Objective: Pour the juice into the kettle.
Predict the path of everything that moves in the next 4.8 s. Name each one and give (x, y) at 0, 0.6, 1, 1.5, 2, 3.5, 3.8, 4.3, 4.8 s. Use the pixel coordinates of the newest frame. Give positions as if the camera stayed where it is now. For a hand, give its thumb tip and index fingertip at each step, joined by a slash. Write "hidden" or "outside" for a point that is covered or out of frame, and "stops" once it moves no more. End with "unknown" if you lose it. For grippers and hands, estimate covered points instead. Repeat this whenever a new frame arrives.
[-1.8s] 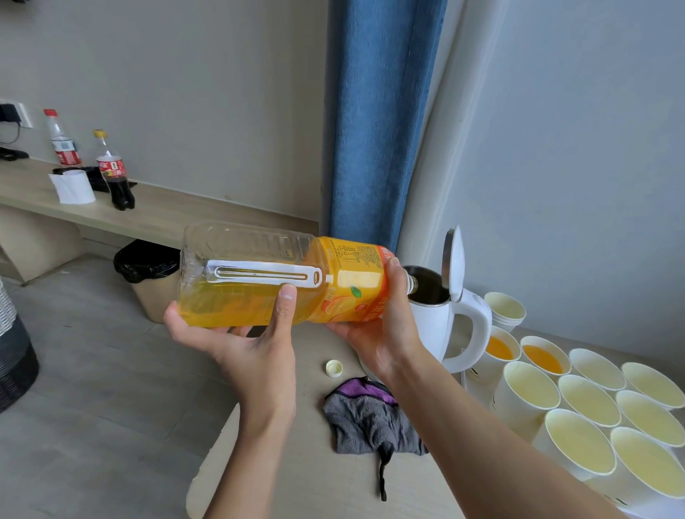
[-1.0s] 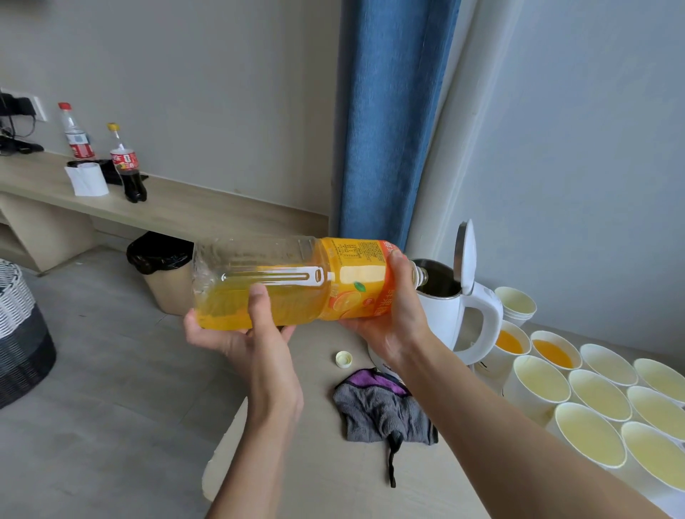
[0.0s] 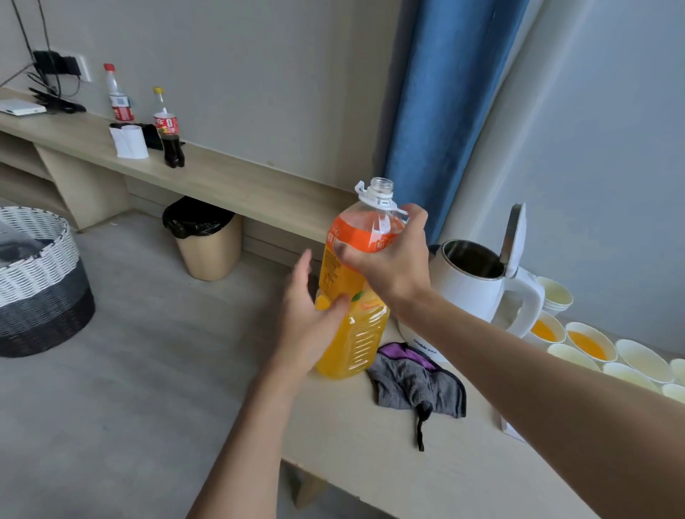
large orange juice bottle: (356, 284) (347, 281) (357, 276) (365, 275) (367, 277) stops
white bottle cap: (377, 331) (377, 331) (397, 287) (437, 200) (385, 185) (384, 185) (383, 187) (382, 188) hidden
left hand: (352, 294)/(314, 247) (366, 289)/(325, 239) (373, 285)/(334, 236) (392, 272)/(344, 221) (395, 272)/(344, 225) (393, 275)/(342, 228) (394, 274)/(343, 228) stops
right hand: (330, 247)/(393, 209) (392, 311)/(388, 308) (382, 333)/(375, 331) (425, 191)/(435, 192) (380, 181)/(379, 182) (406, 161)/(386, 187) (412, 161)/(392, 176) (386, 184)/(369, 168) (366, 180)/(382, 181)

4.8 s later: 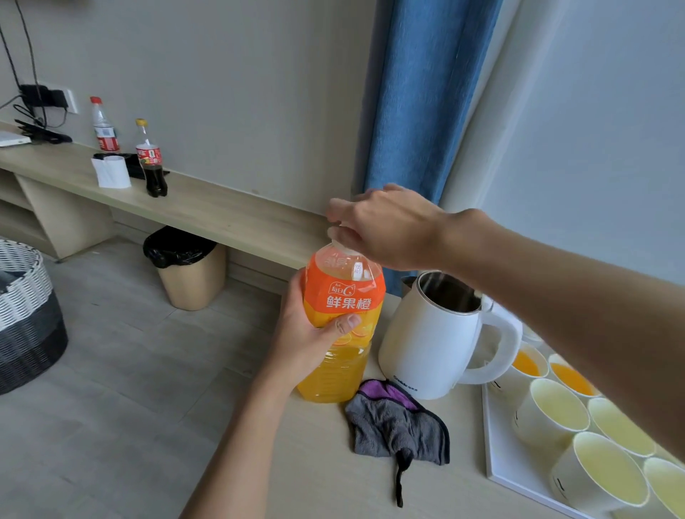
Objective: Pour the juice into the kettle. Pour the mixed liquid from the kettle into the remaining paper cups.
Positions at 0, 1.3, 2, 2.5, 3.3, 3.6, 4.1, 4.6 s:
large orange juice bottle: (339, 319) (345, 316) (349, 303) (344, 308) stops
white electric kettle: (431, 337) (431, 337) (431, 337) (431, 337) (450, 328) (442, 327) (517, 282) outside
left hand: (364, 318)/(318, 268) (376, 324)/(327, 275) (381, 315)/(327, 276) (408, 347)/(401, 329) (446, 342)/(432, 284) (439, 346)/(426, 283) (517, 316)/(469, 260) outside/(673, 303)
right hand: (329, 220)/(347, 220) (344, 207)/(364, 218) (387, 189)/(396, 205) (497, 342)/(495, 283) (494, 333)/(485, 281) (480, 337)/(479, 340) (577, 295)/(581, 279) outside

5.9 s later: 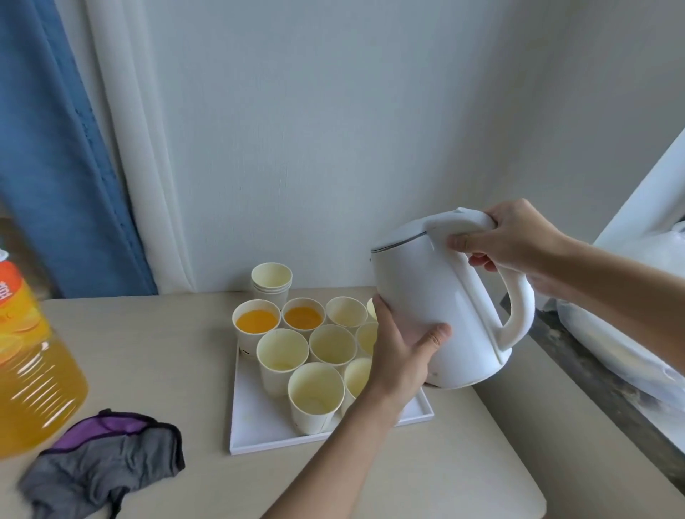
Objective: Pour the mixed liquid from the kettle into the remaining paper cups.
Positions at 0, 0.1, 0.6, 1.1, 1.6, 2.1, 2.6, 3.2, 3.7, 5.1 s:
left hand: (451, 328)/(401, 292) (448, 328)/(399, 292) (436, 328)/(397, 299) (439, 328)/(398, 302) (438, 328)/(402, 304) (440, 330)/(409, 310) (441, 332)/(410, 311) (440, 331)/(411, 312) stops
right hand: (448, 245)/(461, 247) (445, 245)/(459, 247) (428, 243)/(450, 249) (423, 246)/(447, 250) (422, 247)/(446, 249) (424, 249)/(445, 248) (423, 249)/(445, 247) (419, 248)/(442, 244) (415, 248)/(440, 241) (411, 249)/(437, 236)

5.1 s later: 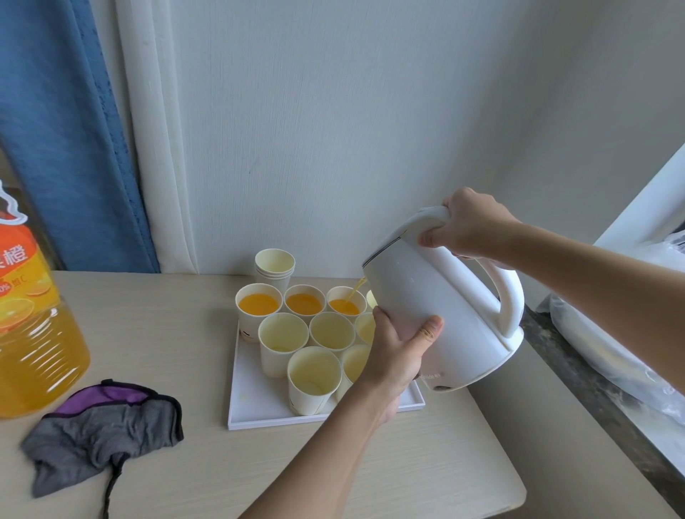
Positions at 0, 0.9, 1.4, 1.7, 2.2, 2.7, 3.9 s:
white electric kettle: (441, 302) (441, 301) (459, 300) (471, 309) (474, 312) (474, 311) (479, 310)
left hand: (438, 318)/(410, 302) (438, 319)/(409, 297) (460, 317)/(422, 293) (473, 324)/(437, 304) (474, 322)/(438, 309) (473, 320)/(440, 309) (477, 319)/(452, 312)
right hand: (416, 242)/(442, 231) (421, 241)/(446, 232) (460, 239)/(477, 228) (466, 247)/(477, 244) (460, 250)/(472, 245) (458, 249)/(468, 240) (460, 245)/(475, 237)

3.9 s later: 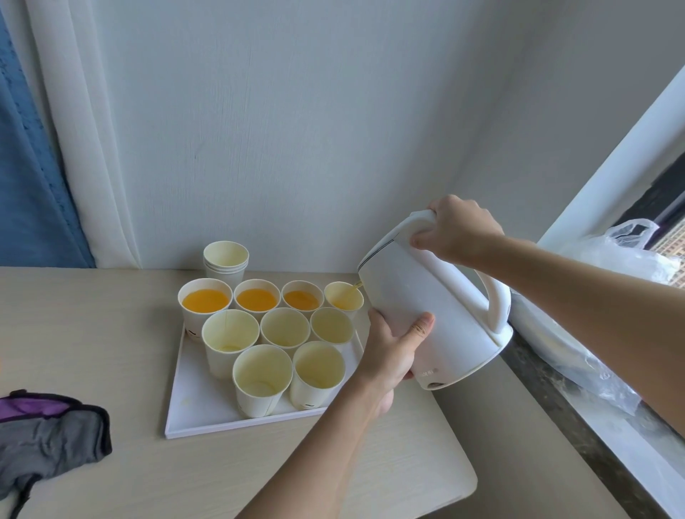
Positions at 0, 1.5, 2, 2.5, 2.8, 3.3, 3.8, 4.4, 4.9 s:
white electric kettle: (432, 303) (432, 300) (432, 299) (432, 299) (433, 300) (433, 300) (430, 301) (422, 328) (422, 331)
left hand: (429, 312)/(406, 306) (431, 311)/(408, 307) (428, 309)/(407, 307) (428, 309)/(406, 306) (429, 310)/(407, 306) (429, 310)/(407, 307) (428, 311)/(405, 302) (429, 335)/(374, 324) (426, 338)/(390, 334)
right hand: (414, 237)/(429, 229) (415, 232)/(427, 227) (412, 230)/(423, 224) (412, 231)/(423, 223) (413, 230)/(425, 225) (413, 232)/(426, 227) (417, 232)/(431, 227) (395, 253)/(416, 248) (377, 255)/(395, 245)

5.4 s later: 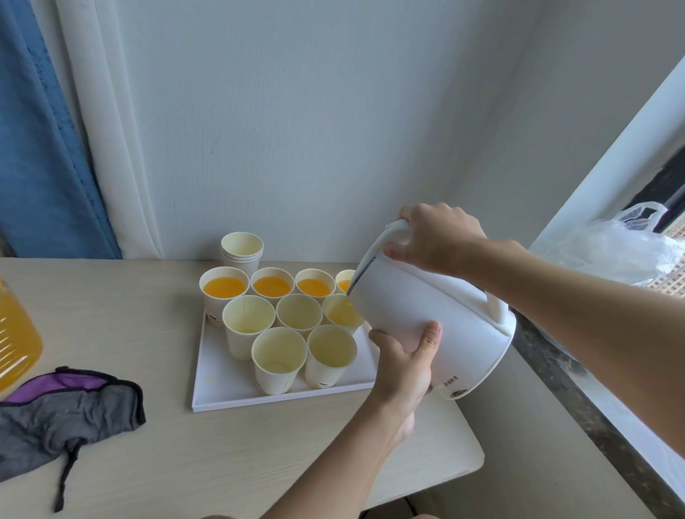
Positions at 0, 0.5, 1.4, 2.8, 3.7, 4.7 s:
white electric kettle: (430, 312) (434, 314) (436, 312) (434, 310) (432, 307) (422, 301)
right hand: (383, 242)/(403, 232) (387, 243)/(407, 233) (387, 242)/(406, 231) (379, 243)/(398, 229) (376, 240)/(392, 226) (362, 233)/(370, 215)

